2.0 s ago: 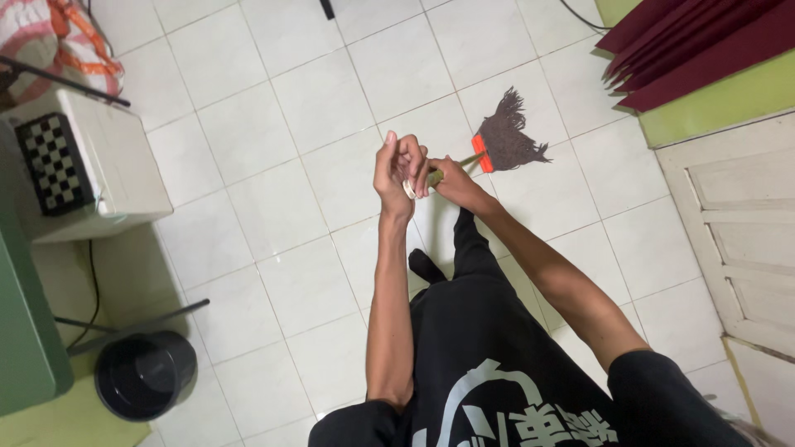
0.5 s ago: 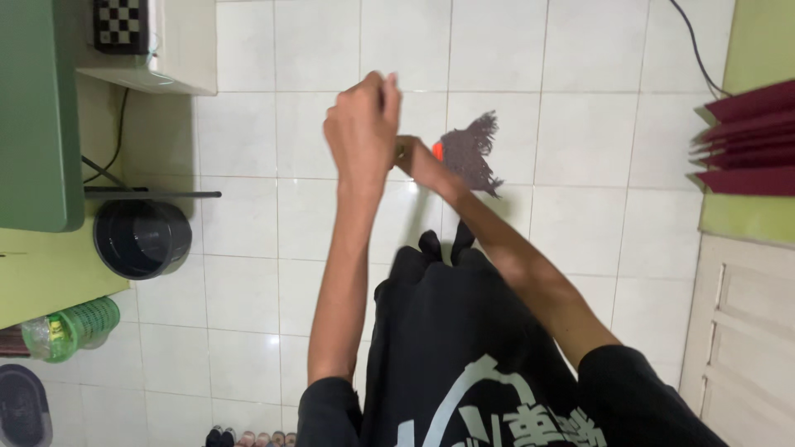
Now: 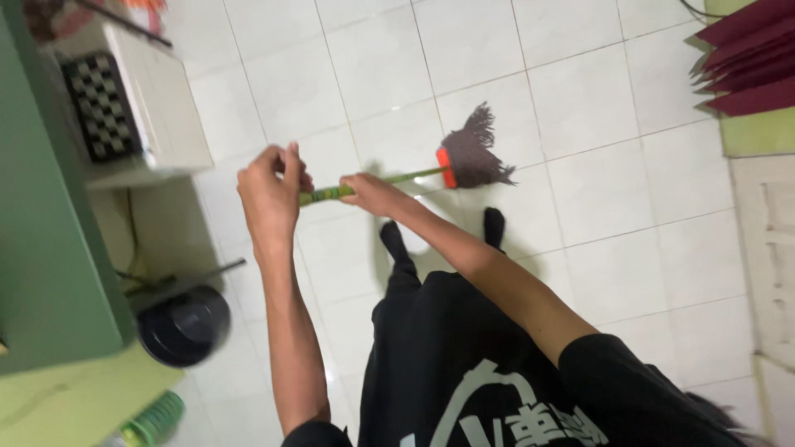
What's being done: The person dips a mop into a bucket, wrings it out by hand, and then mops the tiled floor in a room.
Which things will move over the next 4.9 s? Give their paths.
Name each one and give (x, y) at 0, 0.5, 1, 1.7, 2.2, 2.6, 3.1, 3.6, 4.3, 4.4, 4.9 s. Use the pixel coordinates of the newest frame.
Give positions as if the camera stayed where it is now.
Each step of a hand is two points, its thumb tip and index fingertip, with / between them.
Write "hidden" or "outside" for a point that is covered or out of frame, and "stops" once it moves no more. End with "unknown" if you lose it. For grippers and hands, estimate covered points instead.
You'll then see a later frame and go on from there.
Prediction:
string mop with green handle: (440, 170) (437, 130) (494, 142) (607, 139) (713, 130) (766, 94) (712, 73) (635, 98) (671, 124) (621, 170) (594, 186)
left hand: (292, 144)/(299, 169) (272, 163)/(273, 166) (379, 177)/(378, 172) (529, 192)/(530, 183) (645, 211)/(645, 206) (705, 190)/(704, 190) (664, 103)/(636, 129) (636, 83)/(610, 115) (745, 124)/(692, 164) (757, 132)/(701, 173) (767, 133)/(729, 172)
right hand: (340, 200)/(347, 196) (328, 188)/(328, 177) (403, 192)/(407, 187) (510, 196)/(517, 188) (600, 193)/(604, 189) (654, 158)/(655, 163) (620, 134)/(619, 116) (591, 129)/(588, 115) (616, 174)/(606, 160) (621, 182)/(609, 169) (588, 203)/(579, 183)

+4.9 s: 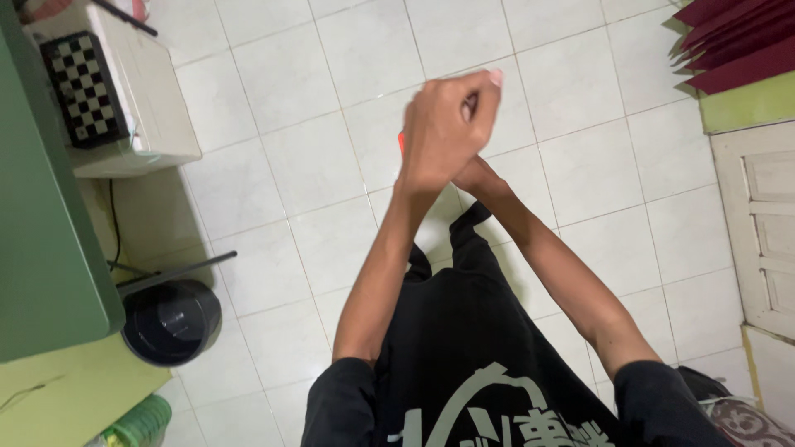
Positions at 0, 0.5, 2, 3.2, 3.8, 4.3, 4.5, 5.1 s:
string mop with green handle: (402, 143) (369, 102) (353, 129) (533, 64) outside outside outside outside
left hand: (499, 75)/(484, 121) (268, 24)/(275, 62) (172, 101)/(186, 132) (478, 50)/(459, 72) outside outside outside outside
right hand: (427, 160)/(423, 139) (319, 117)/(312, 112) (275, 157)/(273, 142) (465, 93)/(467, 70) outside outside outside outside

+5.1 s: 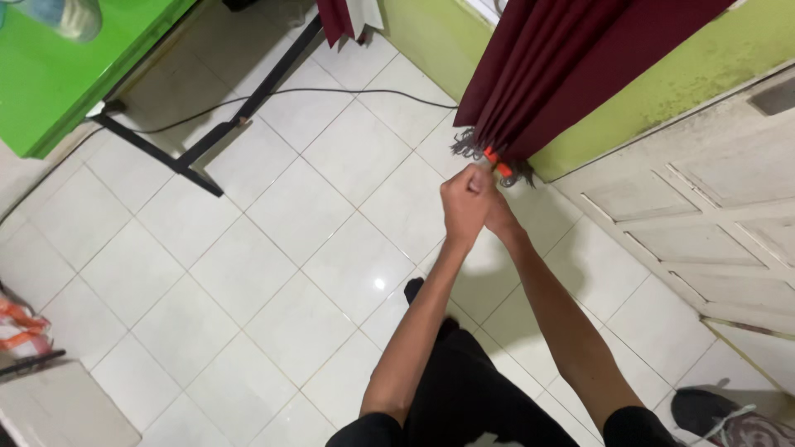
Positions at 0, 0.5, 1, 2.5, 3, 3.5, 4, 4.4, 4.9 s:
string mop with green handle: (494, 163) (538, 136) (582, 107) (459, 221) (498, 159) (563, 68) (600, 51) (562, 98) (506, 145)
left hand: (488, 167)/(480, 182) (456, 159)/(474, 184) (522, 156)/(531, 175) (360, 292)/(370, 307) (400, 219)/(413, 233) (488, 134)/(491, 146) (518, 117)/(544, 130) (465, 151)/(489, 170) (437, 166)/(469, 185)
right hand: (473, 186)/(473, 179) (496, 169)/(489, 164) (546, 156)/(531, 155) (416, 278)/(409, 276) (445, 223)/(441, 218) (515, 144)/(503, 138) (549, 125)/(543, 121) (513, 154)/(504, 149) (472, 178)/(460, 174)

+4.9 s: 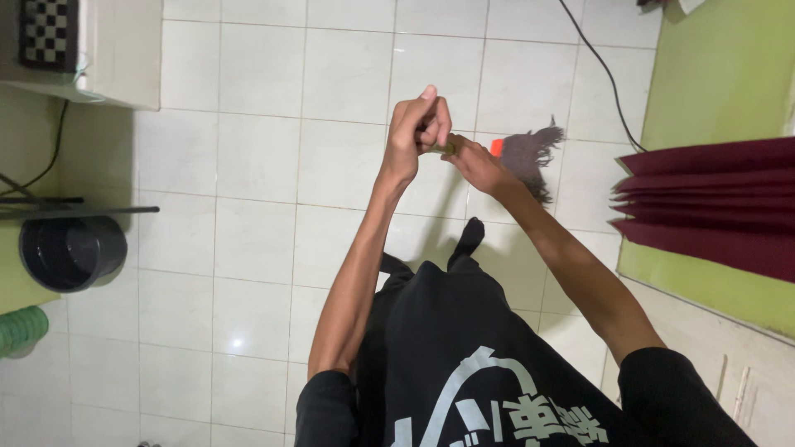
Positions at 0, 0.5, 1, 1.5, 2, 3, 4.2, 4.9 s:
string mop with green handle: (497, 148) (406, 135) (420, 136) (426, 141) (399, 135) (266, 86) (404, 92) (428, 152)
left hand: (425, 88)/(435, 140) (490, 59)/(492, 110) (537, 127)/(541, 73) (581, 111)/(567, 120) (563, 125)/(551, 128) (418, 68)/(400, 95) outside/(529, 9) (525, 114)/(518, 125)
right hand: (446, 154)/(440, 142) (423, 142)/(417, 132) (576, 70)/(573, 72) (664, 68)/(647, 86) (667, 85)/(649, 104) (418, 53)/(413, 79) outside (562, 92)/(563, 110)

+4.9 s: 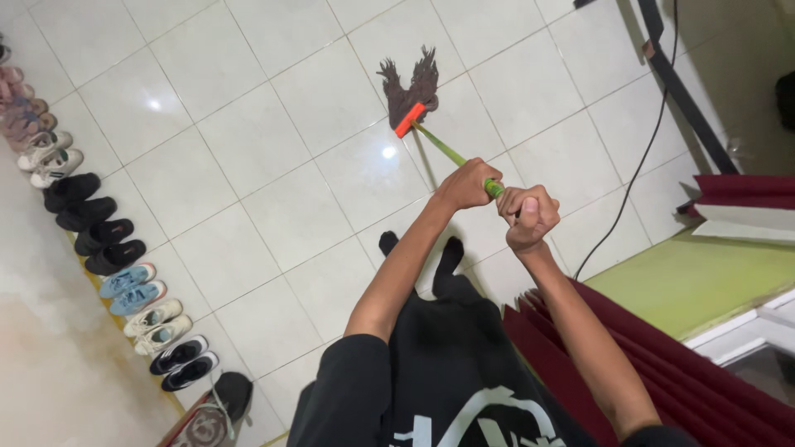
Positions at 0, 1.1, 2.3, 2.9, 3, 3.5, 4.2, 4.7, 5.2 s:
string mop with green handle: (416, 125) (447, 150) (404, 56) outside (373, 3) (382, 64) (386, 93) (381, 75) (381, 80)
left hand: (493, 189)/(482, 189) (553, 138)/(533, 141) (501, 130)/(489, 143) (480, 84)/(469, 99) (481, 80)/(465, 98) (468, 94)/(450, 101) (463, 134)/(452, 133) (474, 116)/(461, 132) (504, 115)/(484, 129)
right hand: (529, 197)/(515, 210) (689, 121)/(647, 134) (522, 146)/(509, 167) (494, 87)/(483, 111) (494, 78)/(483, 105) (464, 43)/(455, 79) (466, 123)/(452, 140) (517, 110)/(466, 141) (553, 115)/(509, 142)

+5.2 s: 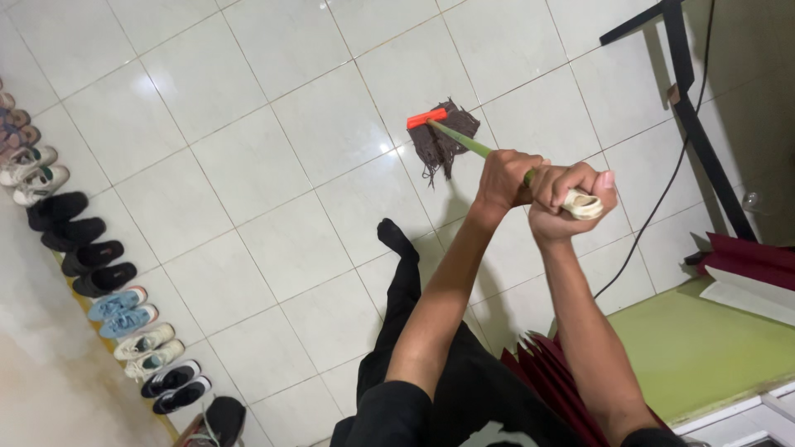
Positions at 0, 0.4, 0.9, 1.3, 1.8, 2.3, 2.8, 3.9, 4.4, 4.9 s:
string mop with green handle: (434, 123) (444, 131) (457, 166) (453, 166) (442, 133) (406, 72) (382, 39) (411, 73) outside outside
left hand: (551, 166)/(530, 177) (560, 185)/(542, 186) (558, 222)/(545, 220) (555, 239)/(533, 244) (553, 195)/(535, 207) (494, 150)/(482, 162) (469, 123)/(455, 134) (488, 138)/(471, 136) (463, 90)/(451, 90) (447, 83)/(430, 86)
right hand: (616, 181)/(565, 200) (627, 190)/(574, 216) (620, 216)/(574, 243) (602, 242)/(567, 276) (613, 204)/(578, 237) (533, 154)/(504, 193) (494, 116)/(470, 160) (509, 110)/(492, 155) (493, 61)/(469, 107) (472, 55)/(449, 104)

